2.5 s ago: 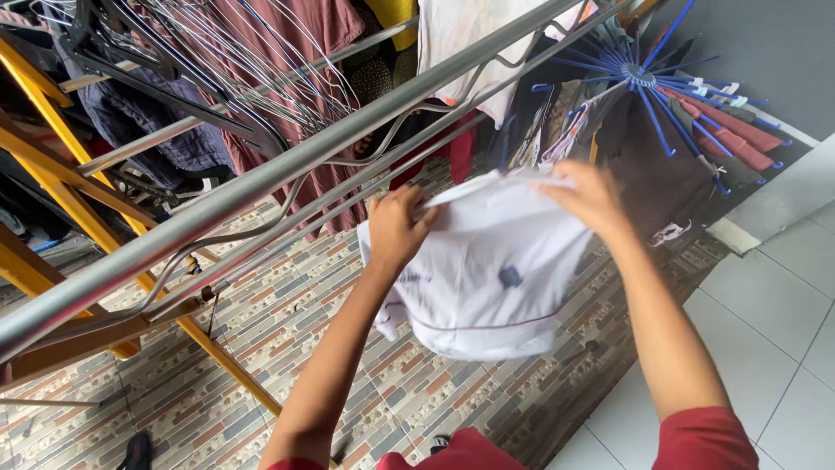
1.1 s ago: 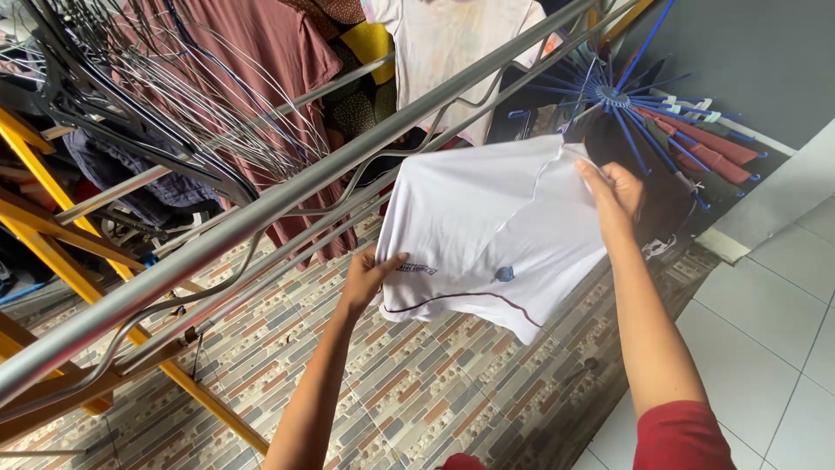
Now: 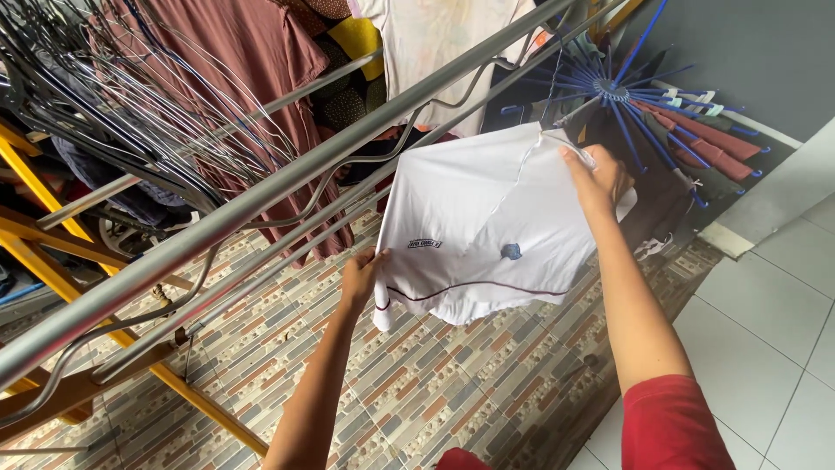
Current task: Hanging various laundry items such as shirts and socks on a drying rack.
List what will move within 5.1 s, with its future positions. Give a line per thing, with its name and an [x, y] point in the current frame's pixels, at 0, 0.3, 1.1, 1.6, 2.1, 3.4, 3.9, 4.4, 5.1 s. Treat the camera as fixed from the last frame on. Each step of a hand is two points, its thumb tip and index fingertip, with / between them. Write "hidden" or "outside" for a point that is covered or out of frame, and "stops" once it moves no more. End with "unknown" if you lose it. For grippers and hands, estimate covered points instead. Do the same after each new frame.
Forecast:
white shirt with maroon trim on a hanger: [489, 215] [486, 198] [458, 236] [472, 231] [495, 211] hidden hidden hidden hidden
left hand: [387, 254]/[389, 263] [387, 231]/[391, 241] [361, 275]/[364, 277] [375, 276]/[369, 266] [323, 300]/[318, 289] outside outside outside outside
right hand: [562, 150]/[578, 159] [574, 131]/[587, 146] [520, 168]/[535, 177] [526, 184]/[565, 158] [408, 219]/[416, 214] outside outside outside outside

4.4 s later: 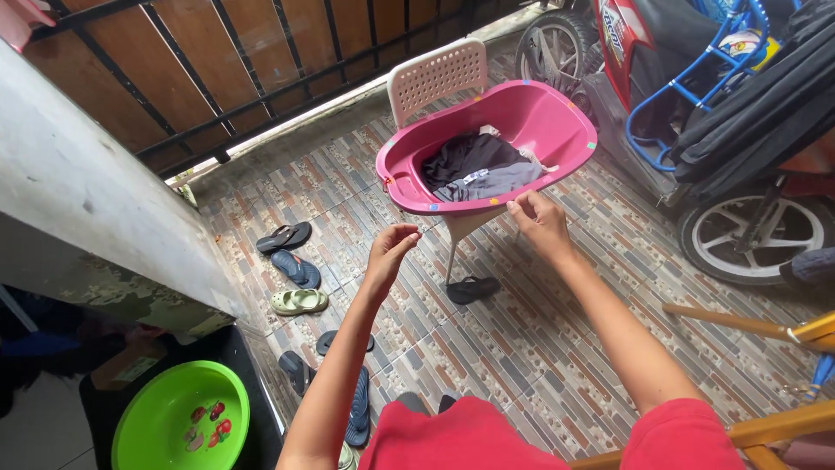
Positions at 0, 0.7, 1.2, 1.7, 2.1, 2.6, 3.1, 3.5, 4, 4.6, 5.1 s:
beige striped sock: [534, 158] [534, 158] [534, 158] [534, 158] [534, 158] [523, 146] [508, 96] [500, 83] [483, 63] [527, 108] [571, 144]
left hand: [418, 235]/[416, 225] [446, 82]/[446, 79] [478, 70]/[480, 70] [492, 79]/[493, 81] [492, 90]/[492, 93] [491, 95]/[491, 98] [512, 47]/[508, 62] [497, 32]/[498, 38] outside/[489, 12] [510, 57]/[509, 65] [569, 75]/[576, 68]
right hand: [510, 205]/[514, 209] [527, 85]/[528, 90] [555, 76]/[555, 83] [541, 99]/[540, 104] [525, 121]/[526, 122] [523, 116]/[525, 119] [524, 43]/[526, 48] [522, 23]/[522, 32] [528, 20]/[527, 25] [550, 48]/[549, 53] [588, 77]/[588, 77]

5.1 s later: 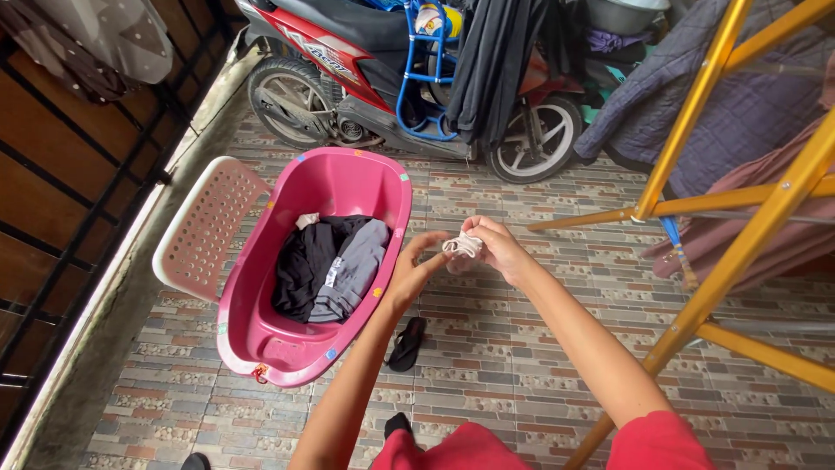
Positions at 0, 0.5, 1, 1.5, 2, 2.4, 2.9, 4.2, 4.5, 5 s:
beige striped sock: [462, 248] [461, 263] [451, 258] [443, 279] [439, 276] [453, 277] [478, 270] [561, 286] [606, 327] [705, 463]
left hand: [456, 255]/[448, 233] [460, 253]/[459, 255] [453, 244]/[451, 248] [445, 261]/[437, 247] [428, 252]/[425, 244] [441, 258]/[438, 247] [459, 242]/[467, 236] [546, 275]/[552, 288] [605, 363]/[593, 356] [649, 459]/[645, 445]
right hand: [466, 232]/[463, 227] [456, 255]/[462, 238] [477, 240]/[465, 228] [456, 269]/[454, 266] [455, 283]/[458, 274] [465, 276]/[468, 273] [488, 259]/[486, 264] [605, 270]/[613, 268] [670, 316]/[682, 318] outside

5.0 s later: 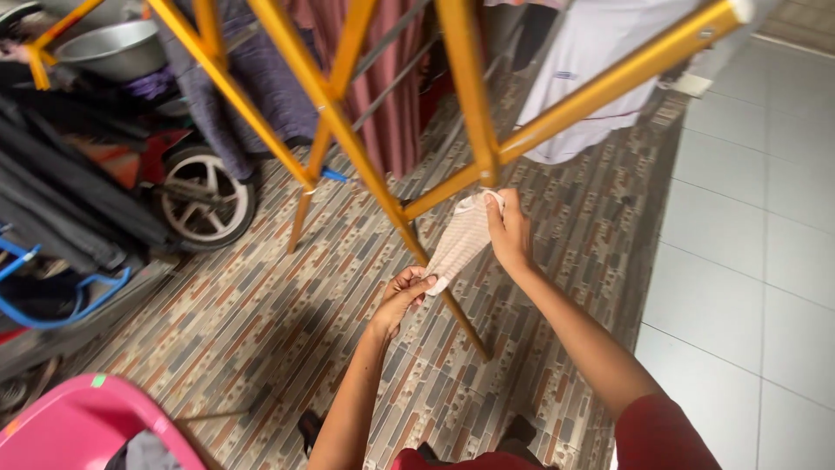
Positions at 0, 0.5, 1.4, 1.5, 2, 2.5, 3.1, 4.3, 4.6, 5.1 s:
beige striped sock: [462, 240] [613, 202] [738, 101] [733, 89] [725, 46] [734, 1] outside outside outside outside
left hand: [435, 280]/[429, 275] [587, 239]/[571, 214] [713, 103]/[711, 104] [711, 89]/[707, 88] [708, 48]/[705, 49] [733, 6]/[728, 7] outside outside outside outside
right hand: [493, 199]/[498, 199] [649, 182]/[644, 179] [772, 91]/[761, 97] [763, 80]/[754, 86] [747, 37]/[737, 46] outside outside outside outside outside

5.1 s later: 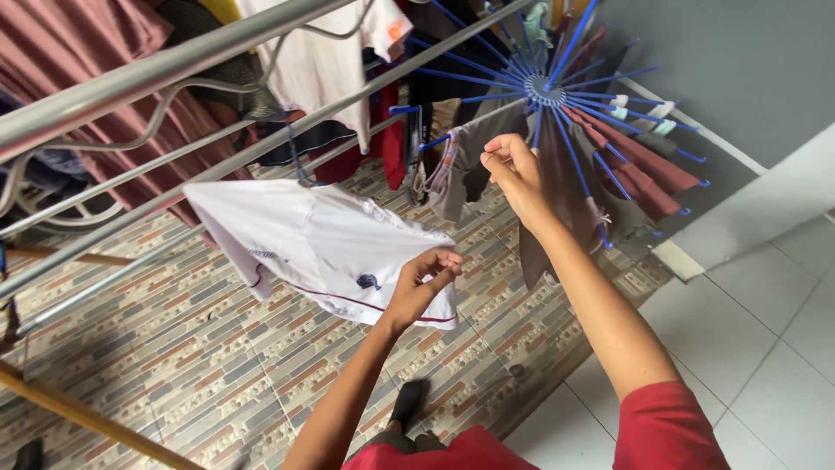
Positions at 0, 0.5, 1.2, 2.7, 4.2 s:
beige striped sock: [512, 210] [443, 249] hidden hidden hidden
left hand: [462, 268]/[463, 259] [225, 318]/[232, 310] outside outside outside
right hand: [485, 156]/[487, 149] [199, 259]/[199, 241] outside outside outside

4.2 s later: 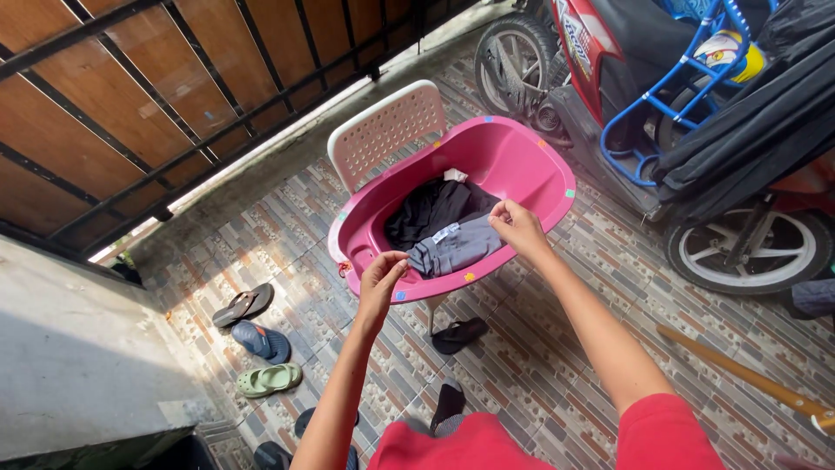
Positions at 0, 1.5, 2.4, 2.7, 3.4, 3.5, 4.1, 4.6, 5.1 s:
beige striped sock: [455, 175] [455, 175] [465, 166] [472, 148] [516, 179] [532, 188] [539, 180] [523, 186] [539, 184]
left hand: [406, 261]/[408, 253] [426, 151]/[428, 152] [434, 155]/[435, 156] [477, 115]/[469, 105] [531, 137]/[536, 143] [536, 144]/[540, 146] [554, 151]/[555, 150] [540, 148]/[549, 142] [532, 132]/[530, 131]
right hand: [492, 221]/[492, 217] [471, 162]/[470, 164] [472, 140]/[473, 139] [479, 115]/[482, 110] [555, 140]/[559, 134] [565, 147]/[568, 140] [561, 156]/[560, 150] [554, 166]/[543, 152] [559, 175]/[553, 178]

